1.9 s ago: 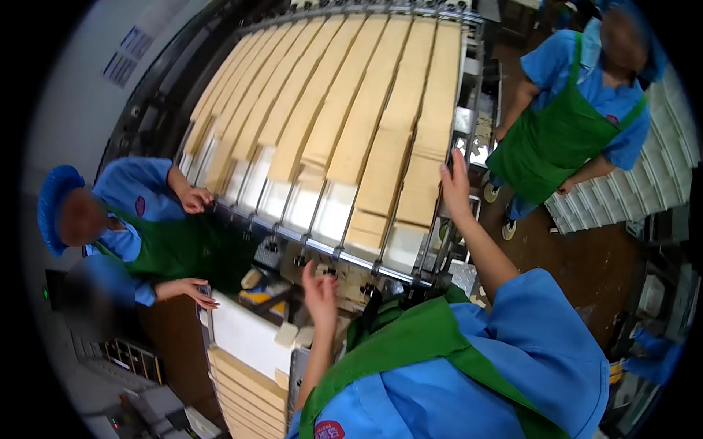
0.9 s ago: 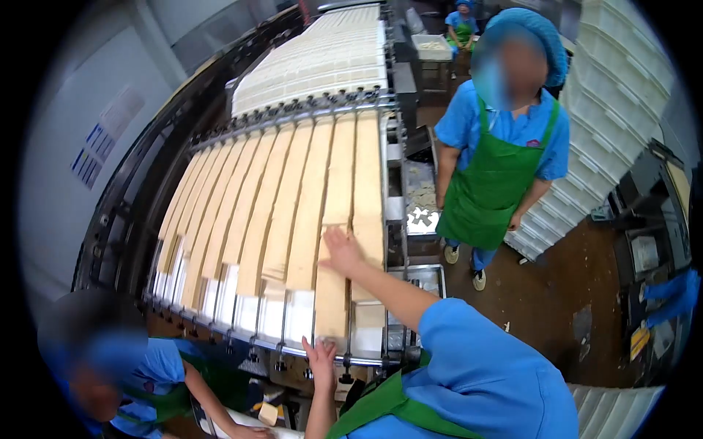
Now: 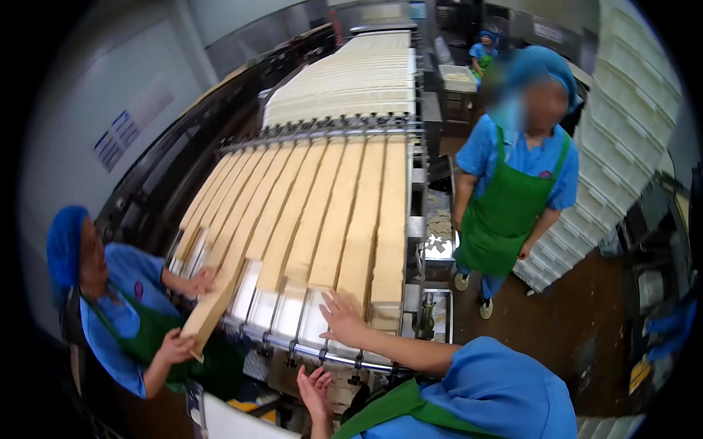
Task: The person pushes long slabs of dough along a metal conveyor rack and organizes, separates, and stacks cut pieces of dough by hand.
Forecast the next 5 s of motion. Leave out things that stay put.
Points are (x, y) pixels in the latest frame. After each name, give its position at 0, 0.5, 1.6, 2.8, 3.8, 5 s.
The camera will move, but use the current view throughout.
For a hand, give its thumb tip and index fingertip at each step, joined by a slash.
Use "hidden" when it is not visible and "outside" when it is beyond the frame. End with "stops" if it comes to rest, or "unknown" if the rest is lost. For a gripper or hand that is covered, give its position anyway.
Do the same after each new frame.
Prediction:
long dough slab: hidden outside outside (280, 377) (275, 357) (286, 290)
left hand: (302, 376)/(304, 367) outside outside (269, 422)/(246, 413) (284, 390)/(256, 374) (283, 323)/(265, 311)
right hand: (322, 339)/(322, 308) (226, 317)/(217, 288) outside/(202, 431) (295, 321)/(313, 304) (277, 350)/(270, 327) (294, 275)/(297, 251)

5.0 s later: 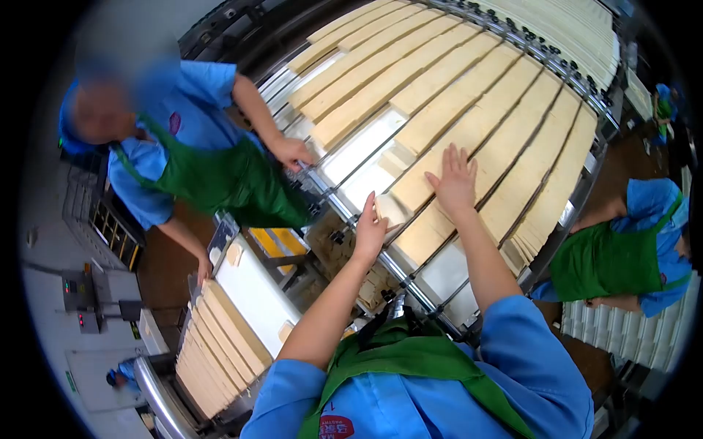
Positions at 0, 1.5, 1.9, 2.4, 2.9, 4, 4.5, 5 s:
long sliced dough slab: (238, 324) (263, 306) (286, 296) (302, 197) (348, 133) (333, 156) (333, 156) (356, 143)
small bunch of dough slices: hidden hidden hidden hidden hidden (325, 165) (319, 170) (353, 207)
left hand: (385, 221)/(369, 193) (270, 356)/(248, 350) (278, 340)/(253, 328) (280, 246)/(241, 224) (324, 165)/(320, 150) (324, 163)/(309, 156) (313, 173)/(309, 159) (341, 205)/(342, 192)
right hand: (429, 173)/(449, 149) (236, 279)/(227, 259) (299, 287)/(279, 252) (342, 163)/(342, 125) (369, 136)/(376, 117) (342, 148)/(353, 135) (324, 170)/(324, 153) (371, 199)/(373, 179)

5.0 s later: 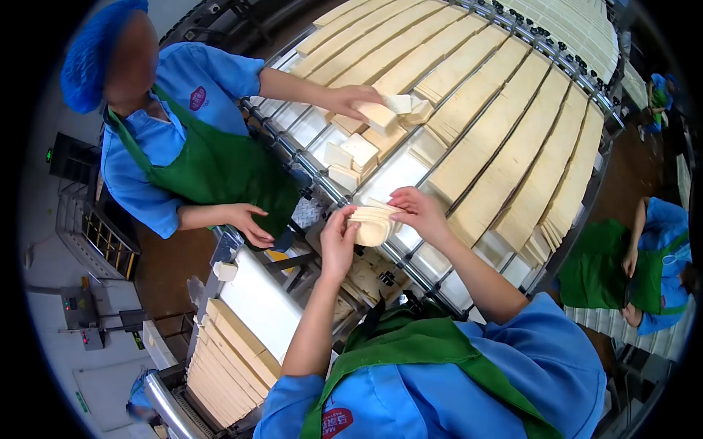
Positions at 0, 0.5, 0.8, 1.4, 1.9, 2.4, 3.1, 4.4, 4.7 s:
small bunch of dough slices: (371, 225) (380, 227) (338, 267) hidden hidden hidden hidden hidden hidden
thin dough slice: (382, 207) (407, 213) (421, 196) hidden hidden hidden hidden hidden hidden
left hand: (358, 224)/(358, 210) (372, 223)/(368, 213) (343, 247)/(333, 232) (327, 168)/(332, 146) (331, 166)/(336, 160) (333, 173)/(341, 166) (317, 184)/(327, 177) (335, 176)/(339, 159) (349, 172)/(335, 158)
right hand: (390, 217)/(391, 193) (417, 216)/(416, 204) (429, 208)/(431, 192) (392, 173)/(397, 148) (365, 160)/(365, 141) (365, 161)/(368, 145) (362, 159)/(368, 152) (358, 165)/(365, 137) (399, 115)/(409, 102)

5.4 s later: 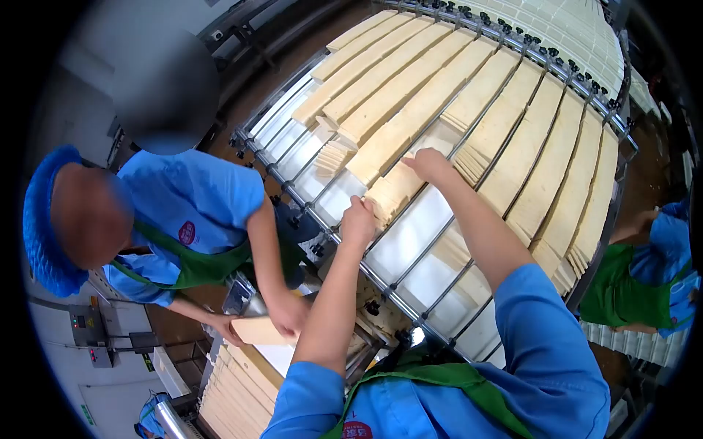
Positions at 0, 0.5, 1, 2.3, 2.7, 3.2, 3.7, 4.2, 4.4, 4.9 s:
long sliced dough slab: (393, 192) (406, 177) (407, 176) (433, 141) (433, 143) hidden hidden hidden hidden hidden
long dough slab: hidden hidden hidden hidden hidden (259, 390) (254, 393) (252, 386) (253, 383) (283, 370)
left hand: (367, 201)/(358, 205) (378, 187)/(375, 199) (375, 196)/(357, 190) (391, 162)/(393, 166) (369, 302)/(368, 285) (360, 396)/(365, 383) (317, 408)/(297, 414) (312, 404)/(295, 407) (315, 403)/(292, 403) (317, 393)/(286, 390)
right hand: (404, 160)/(417, 162) (445, 132)/(446, 131) (429, 143)/(433, 127) (412, 163)/(422, 135) (417, 171)/(410, 151) (417, 152)/(425, 128) (289, 321)/(271, 312) (239, 346)/(227, 334) (246, 341)/(235, 326) (318, 340)/(284, 312)

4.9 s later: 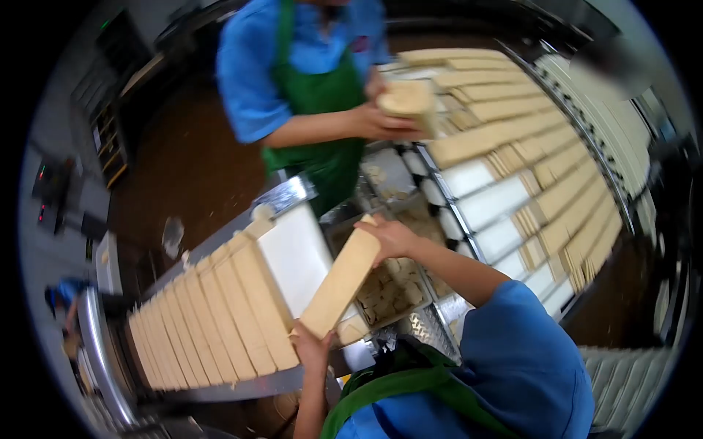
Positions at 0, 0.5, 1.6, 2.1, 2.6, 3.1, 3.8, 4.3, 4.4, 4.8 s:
long dough slab: (341, 280) (463, 225) (519, 190) stops
long dough slab: hidden hidden hidden (256, 306) (254, 305) (271, 299) (332, 283) (520, 319) (528, 331) (550, 313)
left hand: (333, 333)/(295, 319) (416, 252)/(404, 228) (390, 289)/(372, 271) (308, 361)/(290, 365) (295, 351)/(268, 352) (305, 345)/(276, 341) (324, 331)/(291, 313) (454, 357)/(442, 322) (477, 362)/(470, 329) (526, 346)/(520, 319)
right hand: (378, 265)/(358, 223) (493, 194)/(503, 187) (493, 186)/(500, 167) (291, 403)/(281, 397) (240, 264)/(230, 251) (253, 253)/(244, 234) (368, 268)/(351, 228) (551, 305)/(566, 275) (560, 300)/(568, 283) (573, 266)/(575, 270)

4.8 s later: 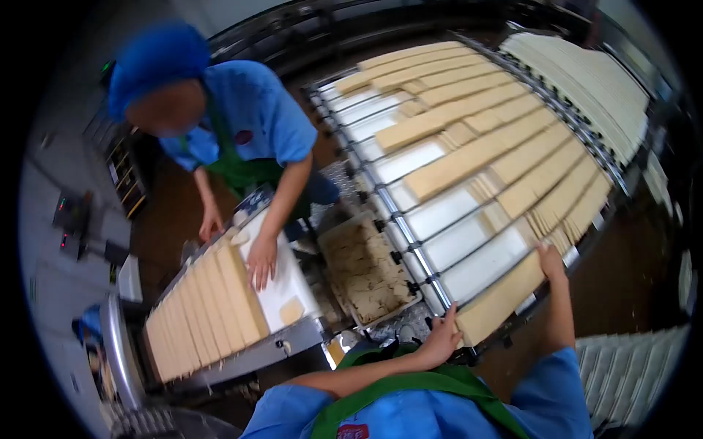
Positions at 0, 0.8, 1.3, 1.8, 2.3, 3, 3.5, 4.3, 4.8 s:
long dough slab: (502, 299) (535, 262) (540, 254) stops
long dough slab: (243, 291) (243, 291) (243, 291) (239, 292) (249, 281) (322, 277) (467, 287) (493, 262) (393, 282)
small square dough piece: hidden (443, 282) (249, 342) hidden hidden hidden hidden hidden hidden
small square dough piece: hidden hidden hidden hidden hidden hidden (400, 327) (391, 284) (255, 338)
left hand: (459, 334)/(452, 303) (439, 292)/(423, 263) (260, 339)/(245, 339) (253, 331)/(238, 334) (258, 329)/(234, 318) (295, 321)/(268, 291) (405, 327)/(397, 295) (387, 296)/(366, 269) (248, 351)/(236, 353)
right hand: (539, 244)/(547, 249) (504, 245)/(507, 224) (296, 280)/(287, 255) (216, 259)/(211, 245) (238, 245)/(238, 230) (360, 279)/(364, 234) (500, 239)/(517, 244) (510, 222)/(526, 203) (274, 331)/(255, 317)

